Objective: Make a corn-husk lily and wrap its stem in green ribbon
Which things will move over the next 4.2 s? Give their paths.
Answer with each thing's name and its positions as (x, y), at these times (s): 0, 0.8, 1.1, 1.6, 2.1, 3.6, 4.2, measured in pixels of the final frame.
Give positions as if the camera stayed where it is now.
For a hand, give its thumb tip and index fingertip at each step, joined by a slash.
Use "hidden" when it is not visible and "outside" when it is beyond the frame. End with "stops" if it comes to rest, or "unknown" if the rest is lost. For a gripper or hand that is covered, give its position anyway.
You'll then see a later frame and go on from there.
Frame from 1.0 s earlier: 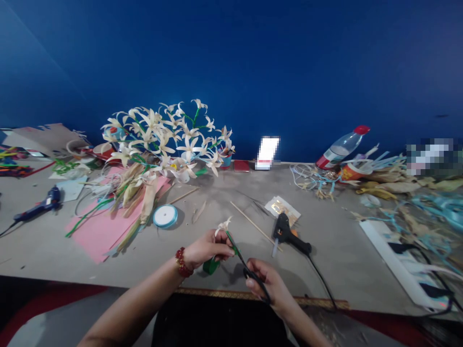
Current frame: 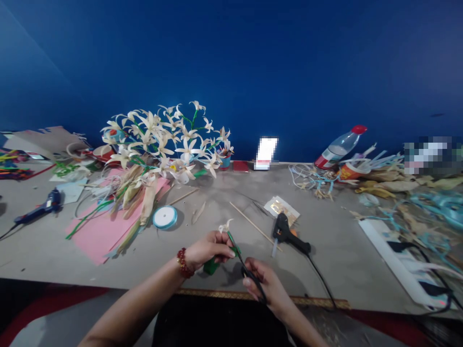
corn-husk lily with green stem: (227, 229) (221, 212) (224, 217) (228, 226) (234, 239) (222, 213) (219, 212)
black scissors: (247, 271) (255, 266) (241, 261) (238, 268) stops
green ribbon piece: (211, 266) (154, 245) stops
left hand: (236, 255)/(230, 251) (207, 225)/(211, 216) (226, 221)/(228, 221) (235, 218)/(238, 217) (239, 227)/(239, 227) (239, 228)/(240, 226) (237, 227)/(236, 225)
right hand: (246, 280)/(249, 278) (246, 273)/(260, 276) (245, 273)/(252, 263) (244, 247)/(247, 244) (247, 219)/(241, 216) (248, 235)/(245, 233) (245, 237)/(241, 231)

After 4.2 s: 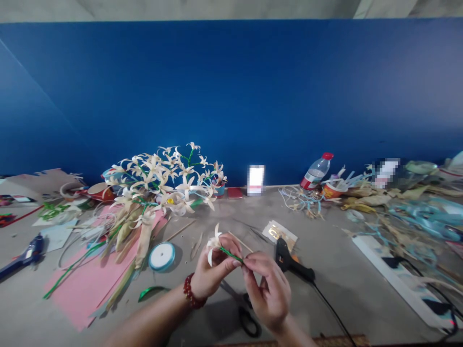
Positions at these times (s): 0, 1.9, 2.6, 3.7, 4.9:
corn-husk lily with green stem: (221, 246) (231, 231) (231, 234) (226, 244) (227, 246)
black hot glue gun: (289, 261) (305, 238) (313, 254) (286, 276) (286, 277)
left hand: (239, 261)/(238, 259) (237, 242)/(233, 242) (238, 245)/(234, 244) (236, 254)/(234, 252) (236, 254)/(234, 252)
right hand: (248, 270)/(243, 264) (309, 242)/(300, 244) (310, 258)/(296, 265) (277, 284)/(272, 289) (281, 287)/(274, 284)

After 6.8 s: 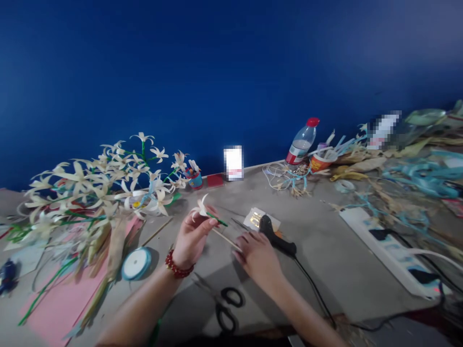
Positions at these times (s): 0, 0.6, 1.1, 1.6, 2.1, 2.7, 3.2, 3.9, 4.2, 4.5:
corn-husk lily with green stem: (206, 211) (202, 205) (194, 207) (193, 211) (191, 216) (189, 220) (188, 220) (191, 215) (190, 213) (189, 217)
wooden stick: (229, 241) (231, 214) (223, 231) (227, 231) (230, 235) (231, 238) (233, 240) (238, 236) (233, 240) (240, 231)
left hand: (216, 220)/(213, 219) (203, 213)/(200, 214) (198, 214)/(195, 215) (197, 218)/(196, 218) (195, 223)/(197, 223) (195, 226)/(197, 229) (194, 227)/(198, 228) (193, 221)/(198, 223) (193, 223)/(197, 224) (190, 227)/(194, 228)
right hand: (238, 247)/(237, 245) (242, 219)/(239, 217) (253, 241)/(239, 234) (255, 241)/(239, 235) (256, 245)/(240, 239) (256, 244)/(243, 241) (250, 244)/(243, 243) (252, 242)/(245, 241) (250, 247)/(241, 246) (250, 239)/(245, 237)

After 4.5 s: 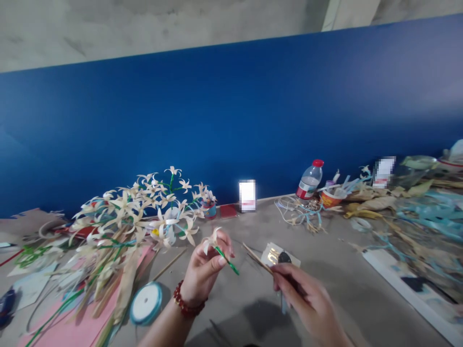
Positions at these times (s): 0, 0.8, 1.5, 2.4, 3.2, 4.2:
corn-husk lily with green stem: (217, 249) (232, 238) (224, 261) (241, 287) (213, 249) (213, 249)
green ribbon piece: hidden hidden outside outside outside (199, 345)
wooden stick: (266, 268) (254, 318) (254, 318) (254, 318) (244, 309) (234, 305)
left hand: (225, 258)/(227, 260) (238, 255)/(233, 254) (218, 270)/(223, 272) (235, 303)/(241, 302) (203, 247)/(205, 252) (193, 326)/(197, 332)
right hand: (277, 278)/(271, 276) (250, 280)/(248, 258) (314, 265)/(304, 269) (241, 298)/(242, 295) (257, 312)/(255, 314) (239, 324)/(237, 310)

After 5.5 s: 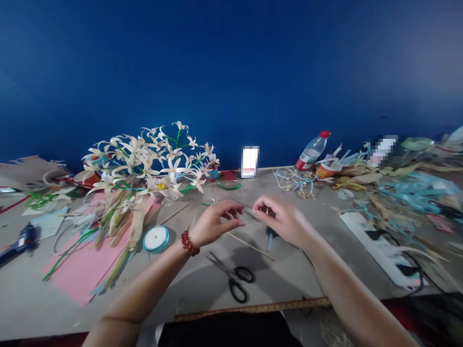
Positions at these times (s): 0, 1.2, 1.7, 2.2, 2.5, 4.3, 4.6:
left hand: (244, 222)/(245, 212) (178, 304)/(181, 309) (198, 308)/(197, 309) outside (196, 271)/(204, 263) unknown
right hand: (257, 210)/(257, 214) (226, 274)/(227, 282) (243, 280)/(243, 287) (220, 266)/(220, 272) (233, 267)/(233, 272) (257, 227)/(251, 219) (243, 250)/(240, 246)

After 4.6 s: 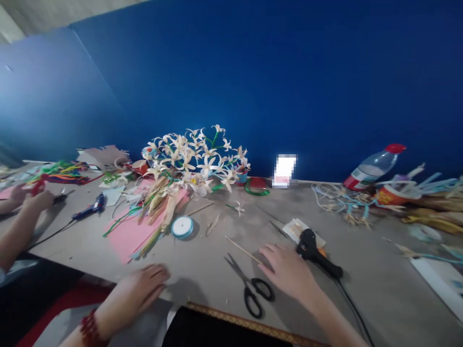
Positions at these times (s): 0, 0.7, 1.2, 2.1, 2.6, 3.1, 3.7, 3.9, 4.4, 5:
wooden stick: (250, 254) (253, 255) (263, 256) (260, 266) (258, 262) (254, 262) (254, 270) (255, 274) (262, 290) (263, 289)
right hand: (265, 263)/(262, 258) (262, 263)/(260, 262) (263, 255)/(257, 256) (262, 263)/(256, 277) (262, 262)/(257, 273) (258, 264)/(253, 276) (257, 267)/(252, 284) (257, 268)/(252, 285) stops

